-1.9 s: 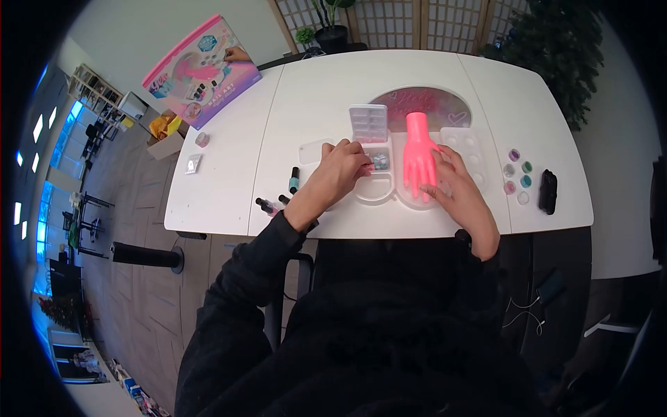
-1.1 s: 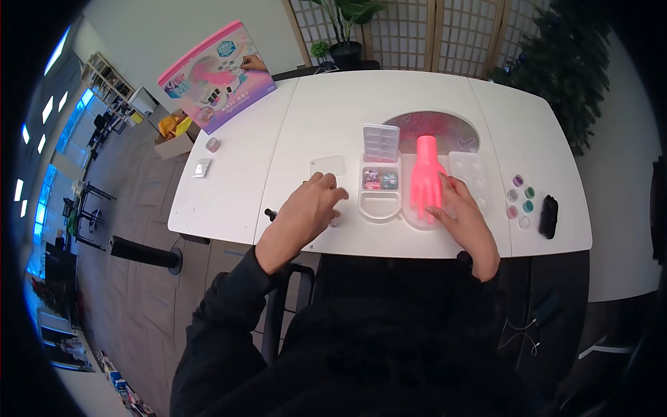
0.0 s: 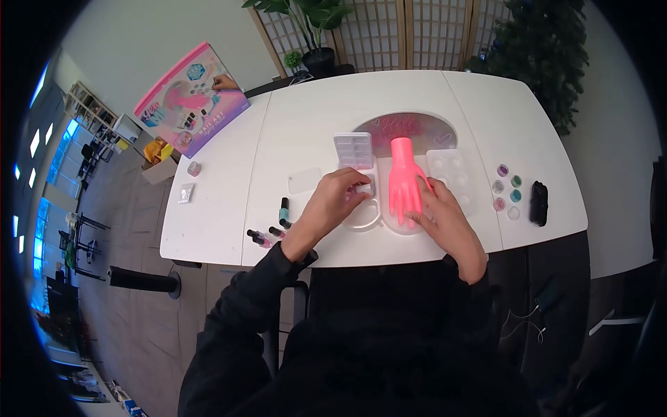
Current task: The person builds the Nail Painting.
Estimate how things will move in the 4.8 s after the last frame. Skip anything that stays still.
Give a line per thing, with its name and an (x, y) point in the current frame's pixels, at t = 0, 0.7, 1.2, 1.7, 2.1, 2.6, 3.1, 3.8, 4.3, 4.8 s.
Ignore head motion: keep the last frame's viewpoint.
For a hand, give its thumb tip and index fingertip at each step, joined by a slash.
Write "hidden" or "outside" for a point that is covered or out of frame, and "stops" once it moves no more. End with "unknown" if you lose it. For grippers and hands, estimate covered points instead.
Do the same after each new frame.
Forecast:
left hand: (367, 193)/(368, 179) (362, 192)/(363, 186) (364, 198)/(365, 190) (364, 197)/(365, 184) (364, 193)/(367, 185) (366, 191)/(366, 187) (357, 189)/(363, 180) (356, 195)/(361, 183) (297, 186)/(288, 169) (304, 193)/(299, 168)

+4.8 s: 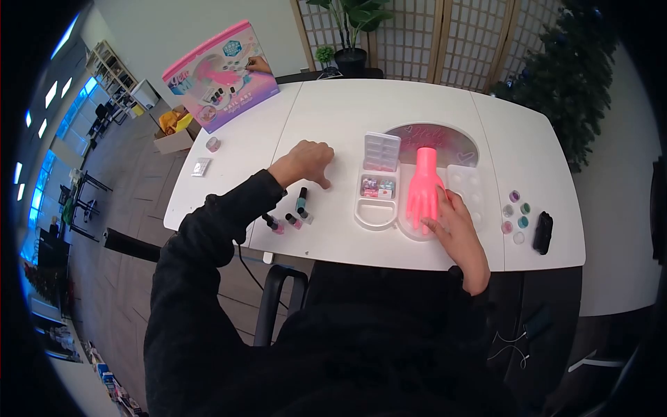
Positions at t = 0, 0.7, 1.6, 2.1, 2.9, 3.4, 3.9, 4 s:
flat clear plastic lid: (329, 172) (354, 170) (383, 187) (386, 184) (381, 184) stops
purple nail polish bottle: (267, 218) (267, 218) (267, 218) (267, 218) (267, 218) (267, 216) (288, 197) (307, 198)
left hand: (323, 186)/(322, 161) (348, 183)/(343, 153) (368, 196)/(378, 175) (371, 192)/(381, 176) (257, 210)/(268, 199) (260, 213)/(271, 205) (271, 194)/(286, 184) (291, 197)/(305, 187)
right hand: (423, 217)/(436, 184) (424, 217)/(436, 184) (424, 220)/(435, 185) (425, 218)/(435, 184) (429, 209)/(431, 192) (434, 216)/(433, 197) (441, 214)/(442, 198) (438, 216)/(438, 200)

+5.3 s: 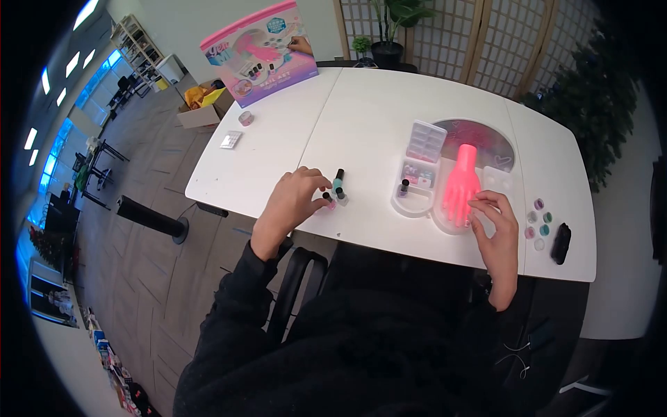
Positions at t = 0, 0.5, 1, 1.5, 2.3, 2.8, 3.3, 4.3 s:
pink glitter nail polish bottle: (328, 199) (321, 179) (377, 181) (410, 188) stops
silver glitter nail polish bottle: (341, 196) (341, 196) (341, 196) (341, 196) (341, 196) (341, 196) (350, 188) (424, 192)
left hand: (325, 200)/(328, 187) (316, 174)/(312, 168) (374, 176)/(374, 166) (411, 188)/(413, 177) (353, 170)/(349, 156) (326, 184)/(331, 177) (352, 190)/(355, 181) (416, 195)/(431, 177)
right hand: (472, 217)/(472, 200) (473, 221)/(474, 204) (463, 219)/(464, 205) (467, 218)/(465, 204) (469, 219)/(468, 205) (466, 220)/(464, 204) (462, 218)/(459, 206) (446, 217)/(444, 207)

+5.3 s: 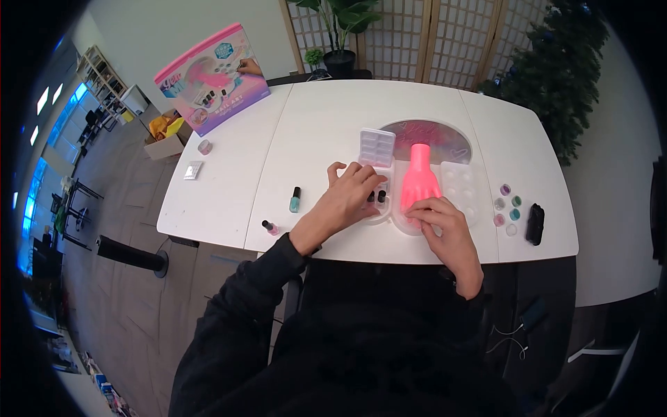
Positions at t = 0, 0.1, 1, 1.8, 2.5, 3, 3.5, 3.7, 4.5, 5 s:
pink nail polish bottle: (270, 227) (270, 227) (331, 197) (366, 203) stops
teal nail polish bottle: (295, 200) (295, 200) (295, 200) (295, 200) (333, 198) (374, 207) stops
left hand: (374, 204)/(382, 180) (363, 201)/(368, 173) (323, 196)/(326, 183) (361, 205)/(366, 196) (335, 192)/(335, 178) (372, 203)/(382, 190) (374, 211)/(380, 201) (374, 212)/(379, 202) (364, 152)/(355, 140) (364, 151)/(354, 148)
right hand: (421, 219)/(411, 212) (422, 221)/(412, 212) (426, 226)/(414, 218) (426, 225)/(418, 217) (427, 226)/(416, 218) (424, 222)/(417, 206) (432, 222)/(425, 203) (432, 222)/(426, 204) (439, 219)/(434, 203) (441, 217)/(435, 201)

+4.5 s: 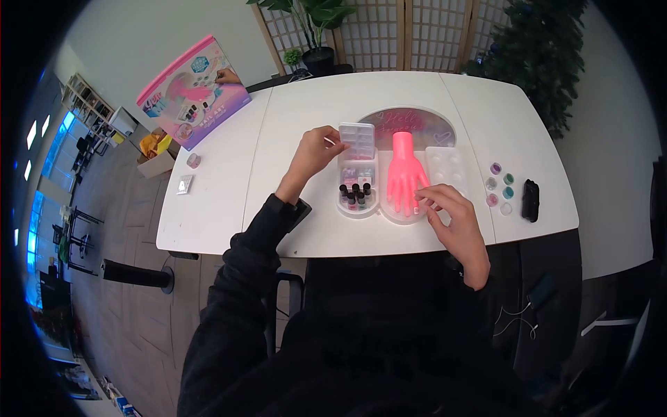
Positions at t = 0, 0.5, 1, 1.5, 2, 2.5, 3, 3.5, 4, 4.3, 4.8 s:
purple glitter pot: (495, 168) (495, 168) (495, 168) (495, 168) (495, 168) (497, 167) (482, 154) (436, 155) stops
left hand: (347, 146)/(337, 136) (346, 146)/(335, 144) (346, 146)/(339, 141) (317, 134)/(332, 129) (324, 133)/(324, 110) (339, 109)/(344, 92) (383, 131)/(396, 94) (386, 129)/(396, 114) (348, 142)/(359, 133) (349, 159)/(361, 151) (368, 171)/(378, 165)
right hand: (427, 206)/(419, 190) (429, 204)/(420, 188) (432, 206)/(421, 189) (440, 200)/(432, 184) (471, 180)/(467, 166) (500, 169)/(498, 154) (475, 156)/(476, 144) (437, 158)/(436, 146) (443, 161)/(437, 153) (447, 170)/(443, 165) (517, 176)/(516, 166)

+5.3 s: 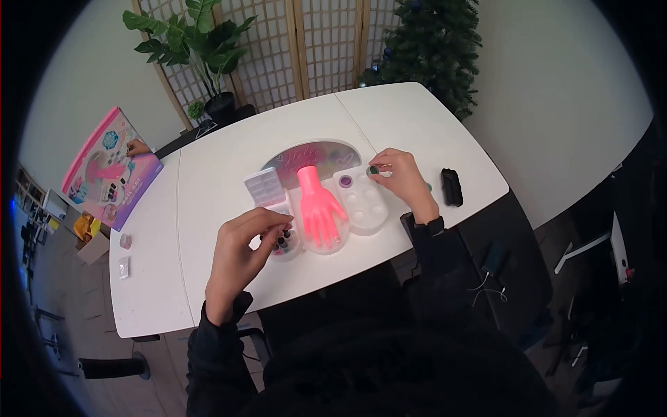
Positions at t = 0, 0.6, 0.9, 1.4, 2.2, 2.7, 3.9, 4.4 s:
teal glitter pot: (428, 187) (428, 187) hidden hidden hidden (423, 188) (411, 193) (389, 195)
left hand: (276, 226)/(287, 217) (283, 237)/(294, 228) (279, 240)/(292, 229) (277, 243)/(290, 232) (276, 241)/(281, 231) (285, 247)/(282, 235) (273, 250)/(277, 243) (268, 250)/(271, 243)
right hand: (373, 174)/(370, 162) (361, 178)/(363, 172) (385, 173)/(388, 171) (394, 193)/(397, 182) (411, 200)/(412, 184) (421, 197)/(426, 184) (412, 202)/(411, 187) (392, 198)/(389, 187)

